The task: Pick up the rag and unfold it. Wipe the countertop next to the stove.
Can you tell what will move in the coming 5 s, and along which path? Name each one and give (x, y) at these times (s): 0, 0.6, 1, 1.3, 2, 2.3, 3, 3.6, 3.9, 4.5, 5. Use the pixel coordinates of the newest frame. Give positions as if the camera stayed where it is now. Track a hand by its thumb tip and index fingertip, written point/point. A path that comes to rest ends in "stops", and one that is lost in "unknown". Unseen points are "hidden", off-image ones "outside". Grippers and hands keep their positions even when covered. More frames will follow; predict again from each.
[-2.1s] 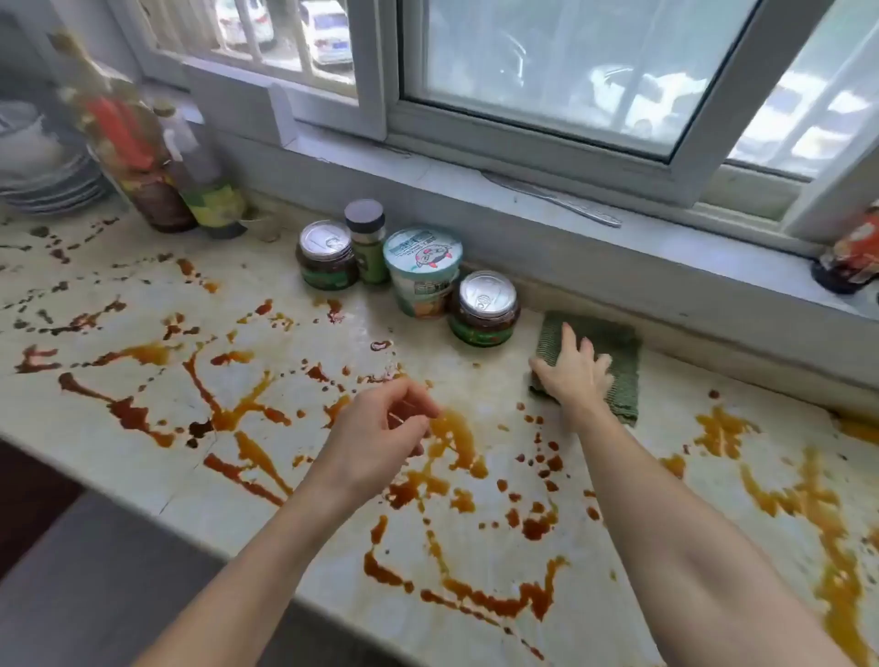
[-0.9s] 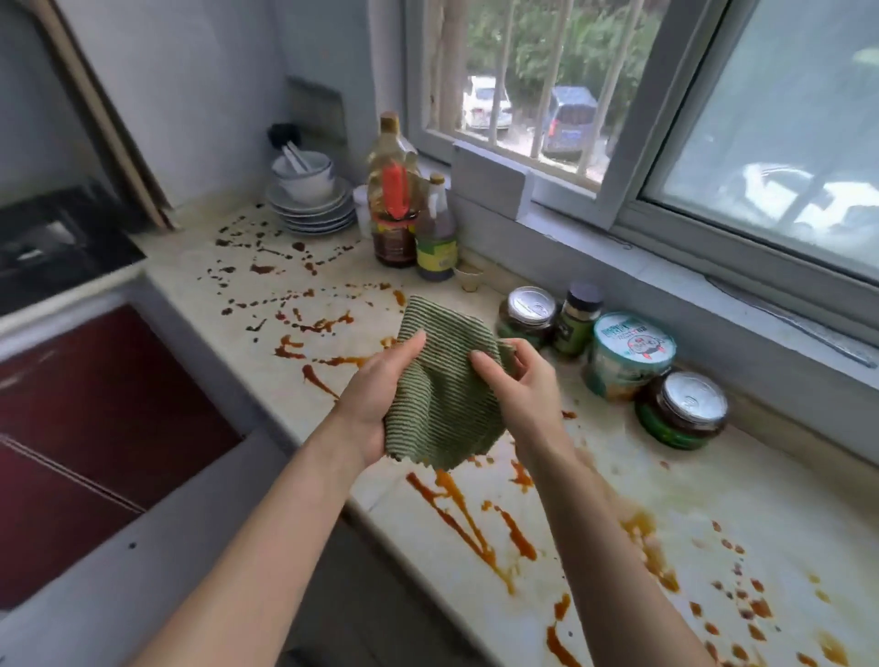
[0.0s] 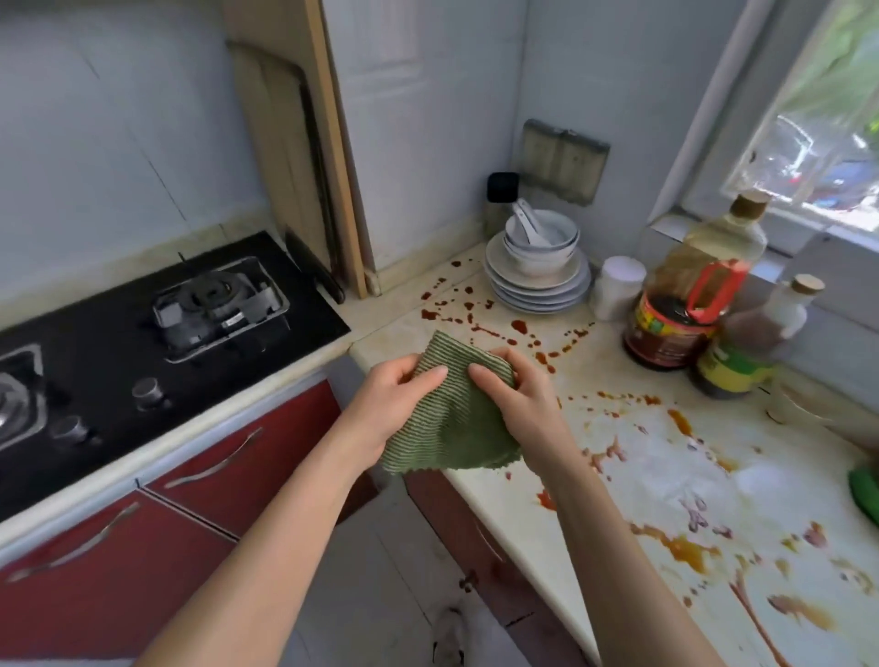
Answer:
green ribbed rag: (450, 408) (392, 322) (375, 323) (378, 332) (417, 355) (420, 342) (403, 349) (431, 309) (429, 312) (456, 312) (467, 276)
left hand: (443, 370)/(455, 367) (380, 288)/(383, 298) (365, 290)/(367, 287) (356, 320)/(371, 290) (383, 319)/(397, 296) (363, 315)/(382, 286) (368, 308)/(386, 283) (377, 305)/(395, 278) (382, 305)/(400, 279) (394, 307)/(414, 276) (391, 295)/(418, 274)
right hand: (469, 363)/(470, 367) (411, 282)/(413, 294) (397, 286)/(399, 295) (391, 327)/(403, 304) (382, 347)/(404, 323) (400, 335)/(411, 309) (373, 342)/(389, 317) (404, 297)/(421, 290) (404, 297)/(419, 288) (439, 302)/(449, 287) (458, 261)/(474, 247)

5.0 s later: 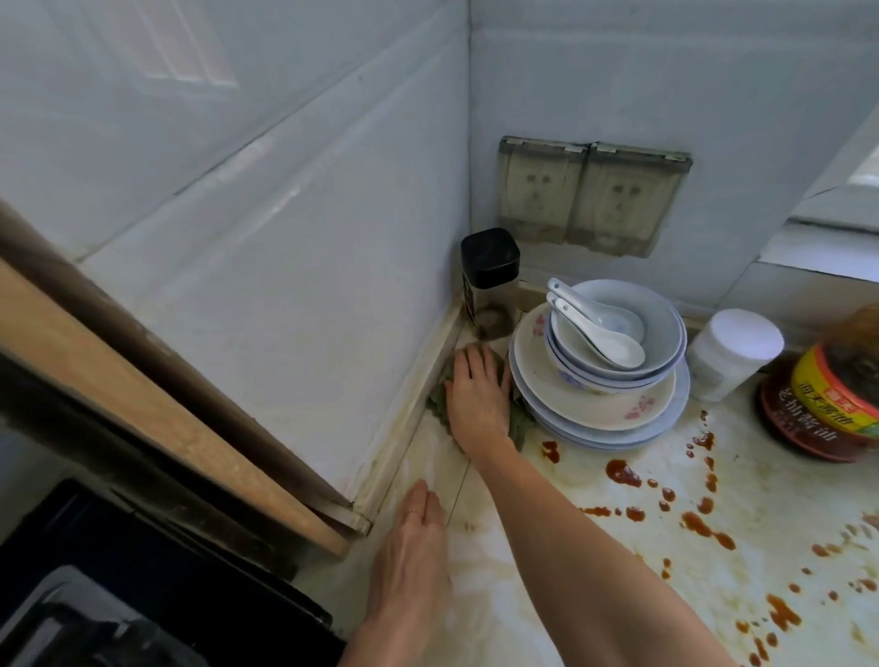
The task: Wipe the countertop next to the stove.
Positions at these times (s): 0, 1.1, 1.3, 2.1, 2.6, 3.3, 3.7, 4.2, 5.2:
green ribbed rag: (477, 400) (494, 465) (495, 561) (530, 585) (530, 620) outside (598, 643) (589, 585) (582, 520)
left hand: (409, 539)/(427, 465) (423, 545)/(417, 492) (415, 538)/(418, 491) (413, 557)/(420, 479) (416, 559)/(418, 484) (404, 558)/(425, 486) (427, 549)/(440, 479) (461, 525)/(485, 462) (452, 522)/(480, 461)
right hand: (452, 382)/(462, 349) (460, 455)/(440, 424) (439, 561)/(419, 518) (486, 568)/(465, 524) (464, 617)/(480, 544) (569, 631)/(582, 571) (530, 610)/(551, 546) (534, 554)/(545, 505) (524, 499)/(542, 454)

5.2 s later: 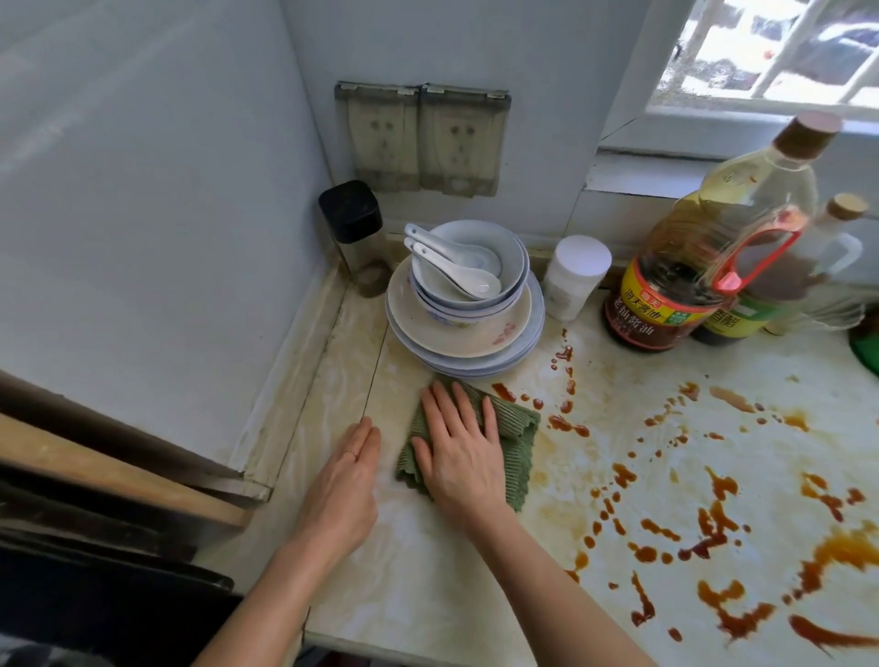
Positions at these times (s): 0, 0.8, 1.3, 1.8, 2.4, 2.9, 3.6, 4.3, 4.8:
green ribbed rag: (470, 441) (513, 455) (539, 474) (541, 508) (554, 575) (611, 586) (573, 596) (600, 539) (571, 489)
left hand: (351, 469)/(371, 409) (346, 471)/(368, 410) (352, 471)/(370, 412) (350, 481)/(371, 415) (454, 525)/(470, 453) (430, 531)/(471, 463) (435, 530)/(471, 462) (455, 499)/(478, 448) (478, 451)/(497, 405)
right hand: (417, 434)/(431, 392) (463, 437)/(486, 399) (491, 438)/(524, 406) (490, 476)/(525, 440) (498, 573)/(502, 516) (554, 571)/(556, 520) (515, 582)/(525, 525) (543, 504)/(567, 462) (518, 466)/(543, 427)

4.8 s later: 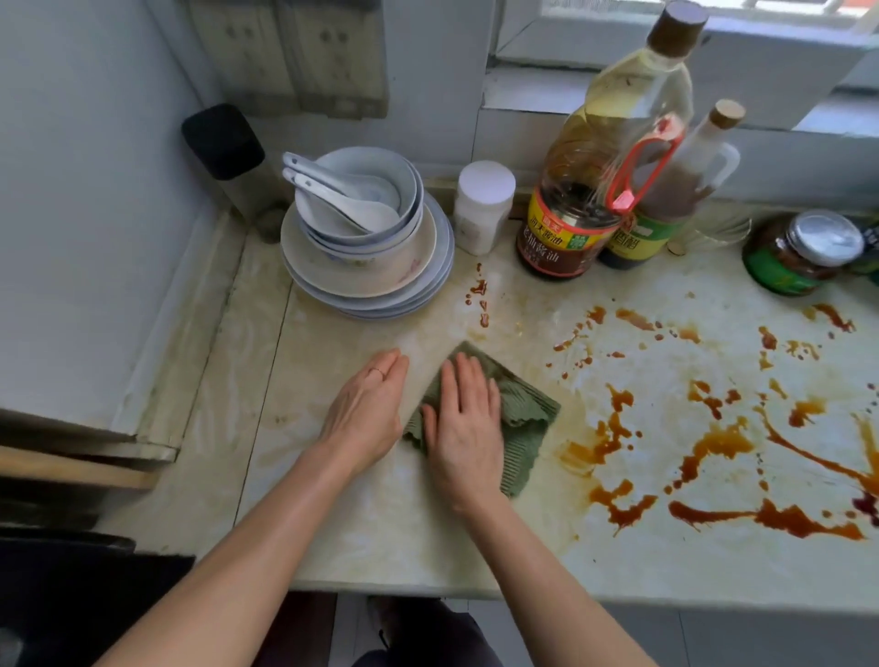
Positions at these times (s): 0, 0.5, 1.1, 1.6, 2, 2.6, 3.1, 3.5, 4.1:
green ribbed rag: (482, 417) (489, 353) (514, 329) (504, 329) (518, 327) (509, 355) (509, 377) (515, 420) (541, 454)
left hand: (387, 390)/(407, 344) (405, 365)/(423, 314) (405, 350)/(425, 302) (402, 355)/(424, 303) (400, 355)/(422, 304) (397, 361)/(421, 311) (394, 364)/(420, 312) (391, 363)/(420, 314) (394, 369)/(419, 319)
right hand: (431, 401)/(456, 362) (451, 341)/(448, 308) (470, 305)/(493, 281) (456, 318)/(465, 289) (479, 312)/(484, 284) (468, 351)/(466, 315) (465, 369)/(471, 335) (470, 413)/(471, 378) (497, 438)/(505, 392)

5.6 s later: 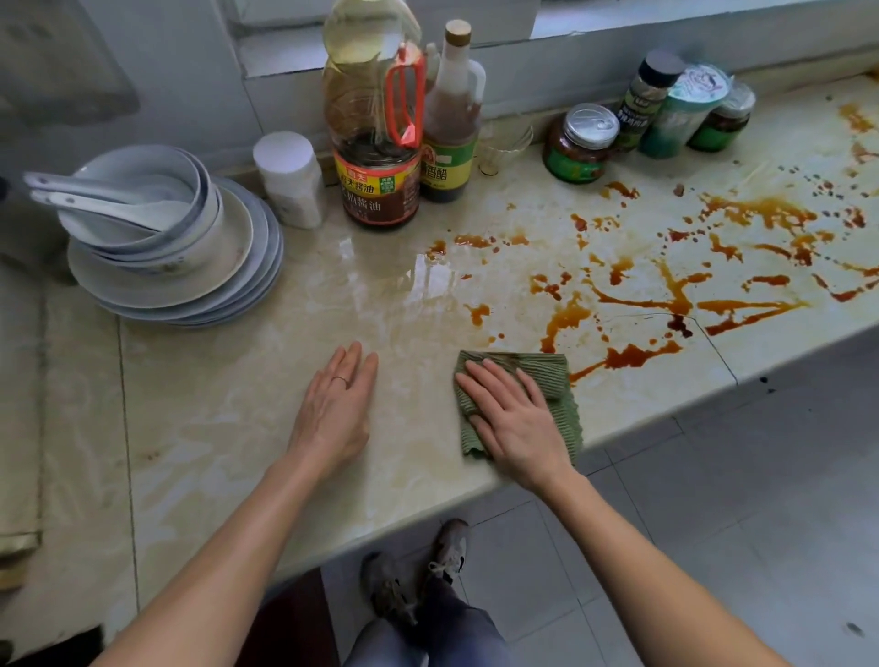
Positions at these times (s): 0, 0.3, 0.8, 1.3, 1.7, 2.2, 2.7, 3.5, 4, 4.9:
green ribbed rag: (516, 406) (497, 422) (516, 395) (519, 373) (480, 370) (492, 341) (467, 325) (456, 271) (473, 262) (489, 291)
left hand: (352, 403)/(370, 345) (388, 408)/(370, 348) (387, 410)/(369, 347) (387, 403)/(370, 345) (391, 407)/(371, 346) (389, 399)/(370, 342) (383, 348)/(377, 312) (369, 310)/(362, 264) (367, 316)/(362, 265) (360, 317)/(362, 263)
right hand: (474, 414)/(463, 376) (451, 441)/(440, 396) (475, 408)/(459, 372) (477, 378)/(464, 345) (438, 379)/(424, 346) (448, 351)/(437, 318) (436, 341)/(415, 310) (413, 270)/(416, 235) (431, 255)/(441, 224) (452, 286)/(457, 256)

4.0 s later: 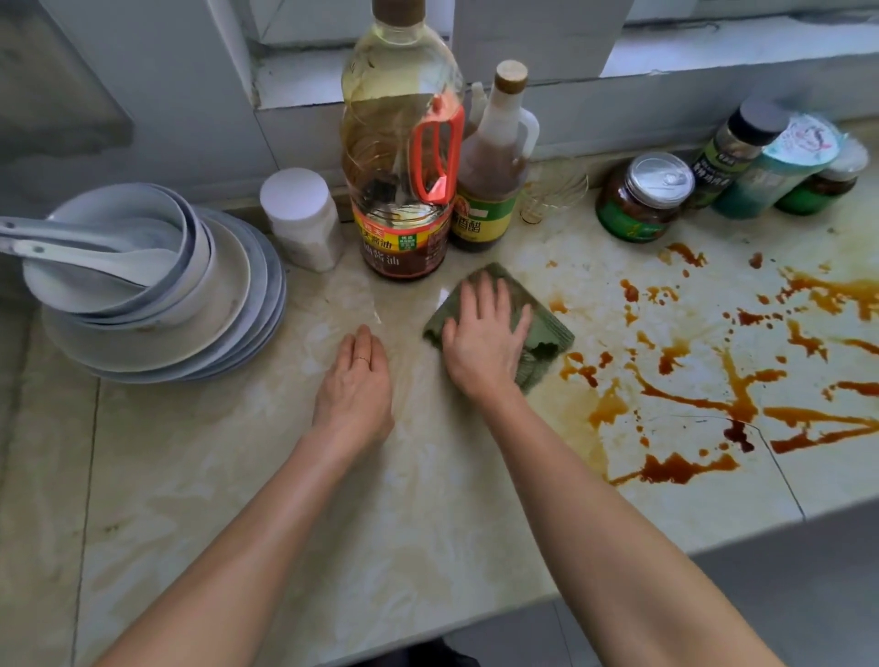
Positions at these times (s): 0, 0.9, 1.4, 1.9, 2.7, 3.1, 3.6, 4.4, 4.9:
green ribbed rag: (499, 329) (512, 366) (513, 397) (512, 438) (580, 469) (578, 477) (572, 463) (552, 397) (553, 360)
left hand: (368, 387)/(370, 325) (359, 388)/(371, 323) (359, 390)/(370, 325) (367, 390)/(370, 328) (476, 452)/(460, 391) (462, 450)/(461, 393) (452, 456)/(460, 393) (451, 453)/(461, 389) (457, 384)/(463, 349)
right hand: (451, 316)/(466, 279) (470, 357)/(481, 319) (468, 392)/(475, 353) (468, 438)/(472, 392) (538, 475)/(528, 430) (534, 491)/(515, 447) (530, 480)/(510, 440) (512, 406)/(499, 369) (512, 359)/(509, 318)

